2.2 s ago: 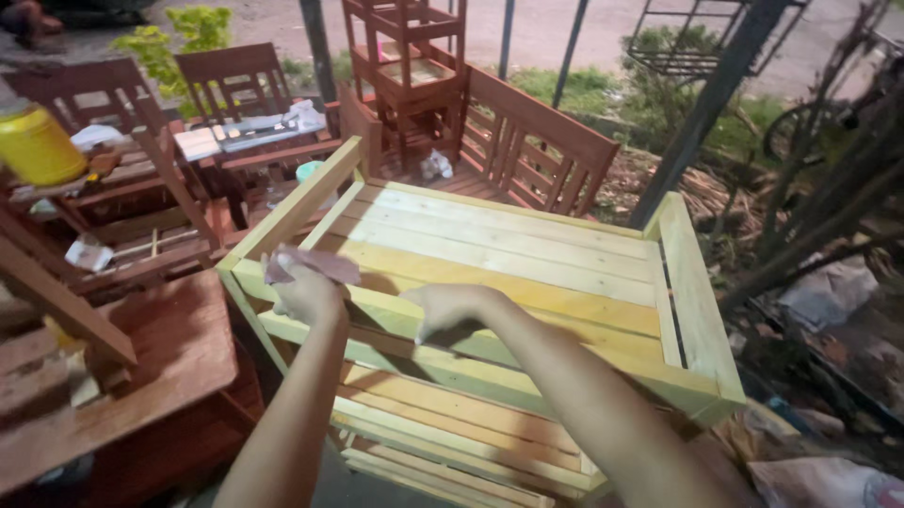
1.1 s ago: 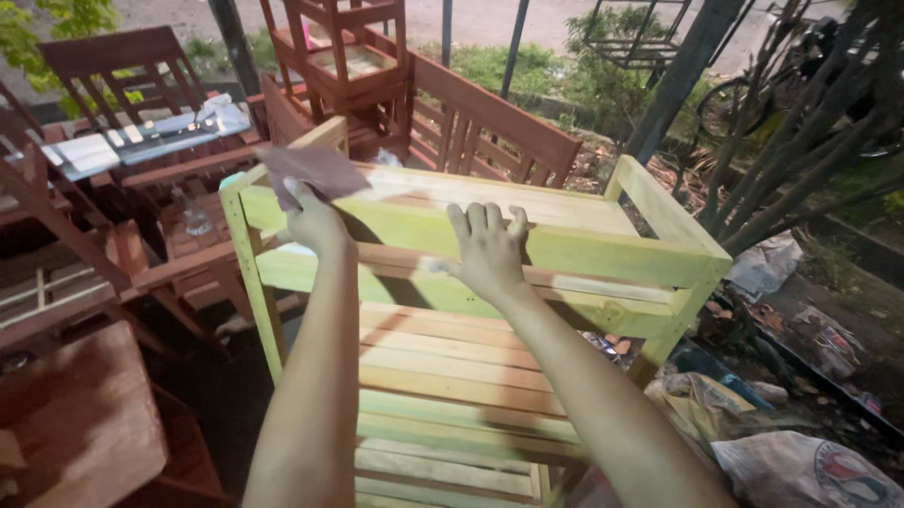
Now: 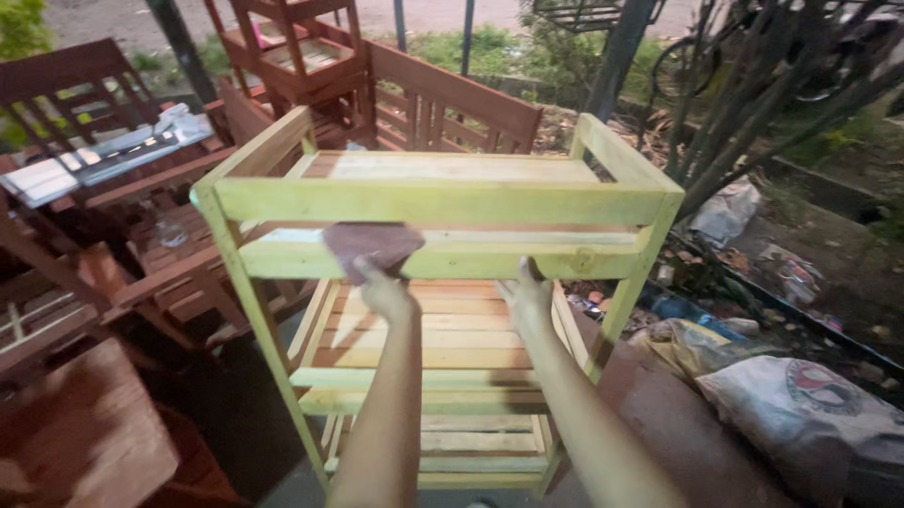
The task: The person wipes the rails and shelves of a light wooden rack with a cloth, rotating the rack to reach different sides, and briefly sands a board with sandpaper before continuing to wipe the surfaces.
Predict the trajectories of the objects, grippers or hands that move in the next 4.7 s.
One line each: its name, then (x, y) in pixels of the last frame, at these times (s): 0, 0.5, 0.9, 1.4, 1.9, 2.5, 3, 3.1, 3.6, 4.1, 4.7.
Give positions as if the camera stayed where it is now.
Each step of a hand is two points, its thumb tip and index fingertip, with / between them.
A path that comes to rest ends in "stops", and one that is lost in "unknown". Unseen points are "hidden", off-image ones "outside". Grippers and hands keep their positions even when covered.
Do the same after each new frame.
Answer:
light wooden rack: (441, 310) (440, 307) (444, 313) (438, 324) (437, 314) (447, 291) (449, 270) (450, 272) (452, 255) (456, 244) (452, 236)
sandpaper sheet: (371, 248) (325, 254) (333, 268) (328, 275) (333, 241) (348, 206) (348, 197) (345, 199) (268, 125) (418, 138) (369, 129)
left hand: (348, 252)/(376, 253) (317, 273)/(344, 238) (327, 293)/(345, 264) (320, 296)/(342, 273) (324, 261)/(356, 233) (339, 214)/(374, 218) (339, 208)/(369, 213) (332, 213)/(358, 218) (306, 164)/(288, 119) (433, 164)/(446, 135) (374, 147)/(382, 118)
right hand: (523, 256)/(526, 255) (528, 250)/(524, 236) (542, 235)/(526, 224) (539, 240)/(526, 228) (535, 242)/(538, 231) (529, 203)/(525, 199) (521, 202)/(512, 197) (518, 207)/(502, 212) (432, 178)/(443, 139) (434, 175)/(450, 135) (429, 167)/(445, 125)

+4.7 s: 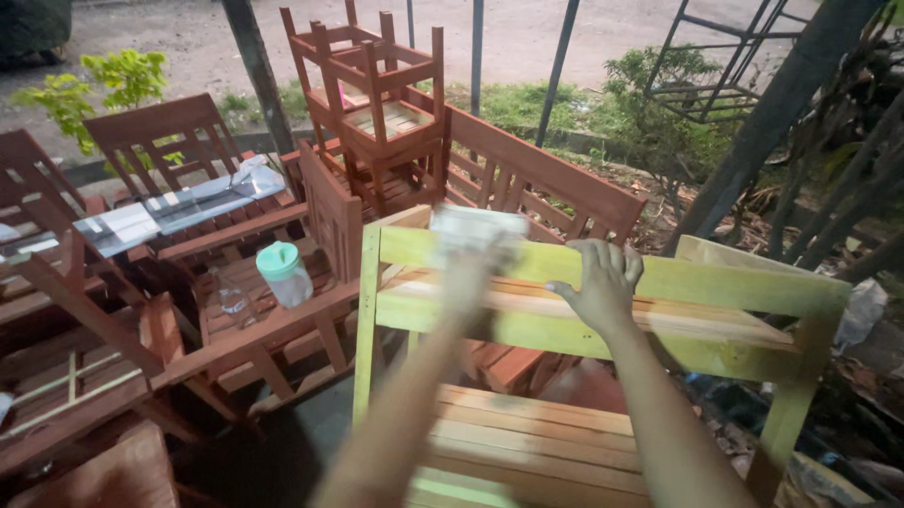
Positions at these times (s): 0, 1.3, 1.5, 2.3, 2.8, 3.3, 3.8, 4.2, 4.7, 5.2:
light wooden rack: (572, 381) (583, 350) (576, 343) (560, 337) (558, 328) (563, 330) (560, 326) (555, 324) stops
sandpaper sheet: (477, 236) (370, 220) (360, 218) (368, 232) (370, 260) (363, 209) (367, 195) (365, 197) (360, 241) (358, 258)
left hand: (481, 257)/(494, 225) (386, 217)/(373, 207) (371, 206)/(384, 227) (380, 255)/(367, 222) (385, 277)/(381, 255) (373, 224)/(347, 205) (391, 227)/(390, 202) (386, 230)/(385, 203) (385, 248)/(384, 218) (384, 267)/(383, 242)
right hand: (547, 288)/(572, 243) (475, 268)/(471, 220) (444, 271)/(453, 222) (441, 262)/(451, 219) (438, 260)/(448, 217) (440, 258)/(450, 216) (436, 258)/(446, 215) stops

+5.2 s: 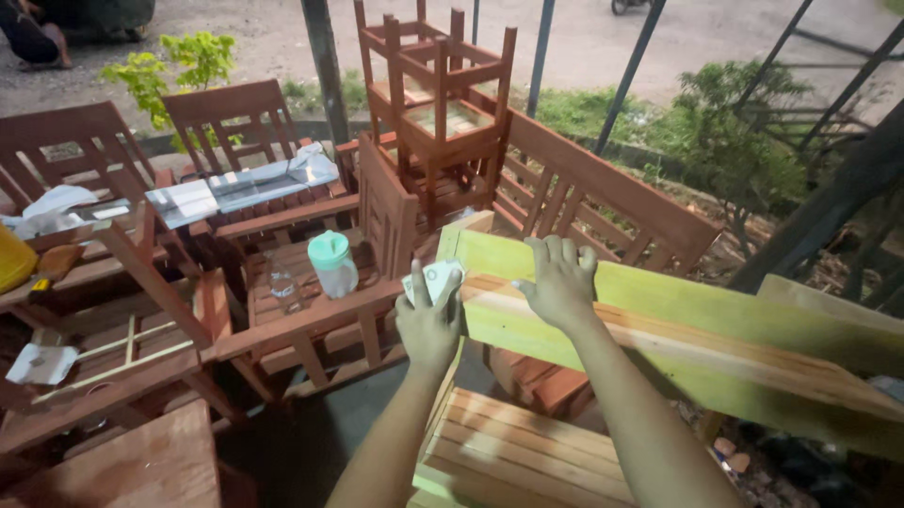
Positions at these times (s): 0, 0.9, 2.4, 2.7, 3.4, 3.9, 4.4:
sandpaper sheet: (432, 284) (428, 313) (420, 286) (410, 295) (416, 288) (423, 329) (419, 286)
left hand: (457, 295)/(460, 270) (448, 318)/(445, 295) (429, 280)/(429, 299) (422, 271)/(419, 264) (424, 289)/(420, 274) (453, 333)/(450, 309) (447, 317)/(453, 283)
right hand: (515, 284)/(531, 239) (515, 284)/(532, 237) (499, 288)/(522, 232) (478, 337)/(482, 284) (477, 349)/(478, 292) (501, 345)/(483, 298) (504, 343)/(482, 293)

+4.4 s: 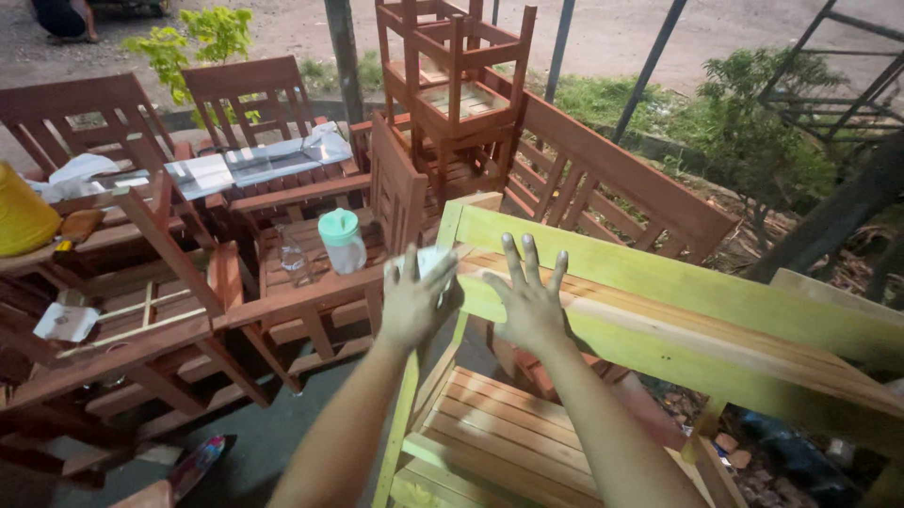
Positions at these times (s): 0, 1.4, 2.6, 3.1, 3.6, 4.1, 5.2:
sandpaper sheet: (424, 265) (420, 273) (448, 218) (447, 217) (447, 219) (432, 287) (394, 401)
left hand: (450, 297)/(458, 263) (448, 301)/(458, 264) (454, 251)/(453, 224) (457, 252)/(454, 220) (452, 248)/(444, 220) (434, 299)/(429, 271) (410, 428)/(410, 386)
right hand: (506, 325)/(486, 275) (502, 332)/(488, 279) (493, 329)/(495, 279) (497, 330)/(492, 280) (493, 333)/(493, 283) (494, 324)/(495, 274) (481, 350)/(485, 288)

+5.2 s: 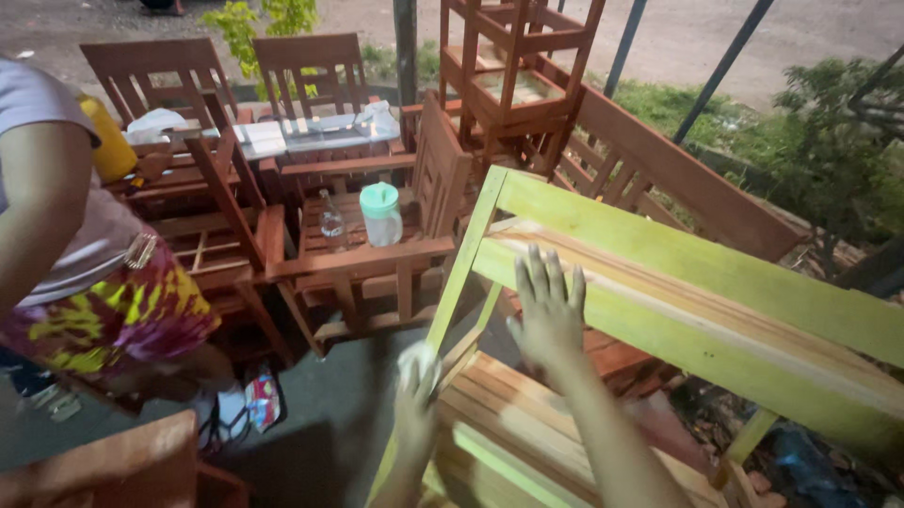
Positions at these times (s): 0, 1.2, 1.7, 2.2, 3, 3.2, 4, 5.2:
sandpaper sheet: (418, 364) (474, 290) (467, 305) (455, 332) (370, 323) (422, 364) (435, 373) (453, 338)
left hand: (431, 393)/(435, 352) (476, 297)/(484, 293) (469, 309)/(477, 299) (458, 338)/(465, 316) (381, 318)/(381, 312) (432, 352)/(437, 347) (448, 363)/(453, 350) (457, 341)/(463, 315)
right hand: (510, 324)/(523, 261) (450, 490)/(479, 421) (451, 492)/(479, 419) (449, 487)/(479, 419) (554, 441)/(569, 416) (503, 446)/(526, 425) (461, 489)/(493, 424) (460, 492)/(493, 428)

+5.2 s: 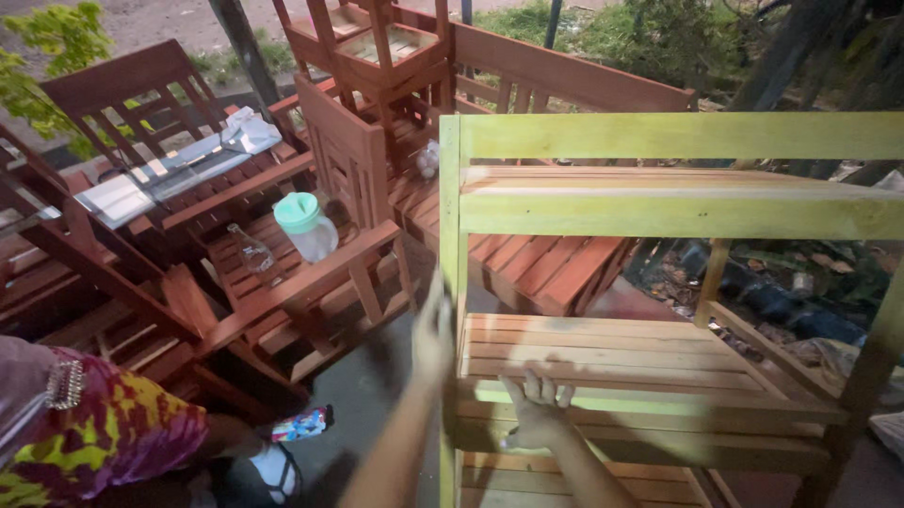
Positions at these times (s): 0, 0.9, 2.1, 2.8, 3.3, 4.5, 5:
sandpaper sheet: (438, 303) (421, 278) (422, 372) (393, 318) (427, 368) (435, 404) (410, 317)
left hand: (444, 305)/(437, 277) (453, 307)/(459, 270) (455, 396)/(469, 361) (408, 351)/(421, 313) (448, 397)/(450, 356) (443, 440)/(452, 392) (430, 305)/(414, 306)
right hand: (506, 450)/(507, 375) (504, 448)/(503, 376) (510, 443)/(501, 375) (511, 449)/(501, 378) (514, 450)/(500, 379) (502, 434)/(503, 380) (514, 307)/(506, 299)

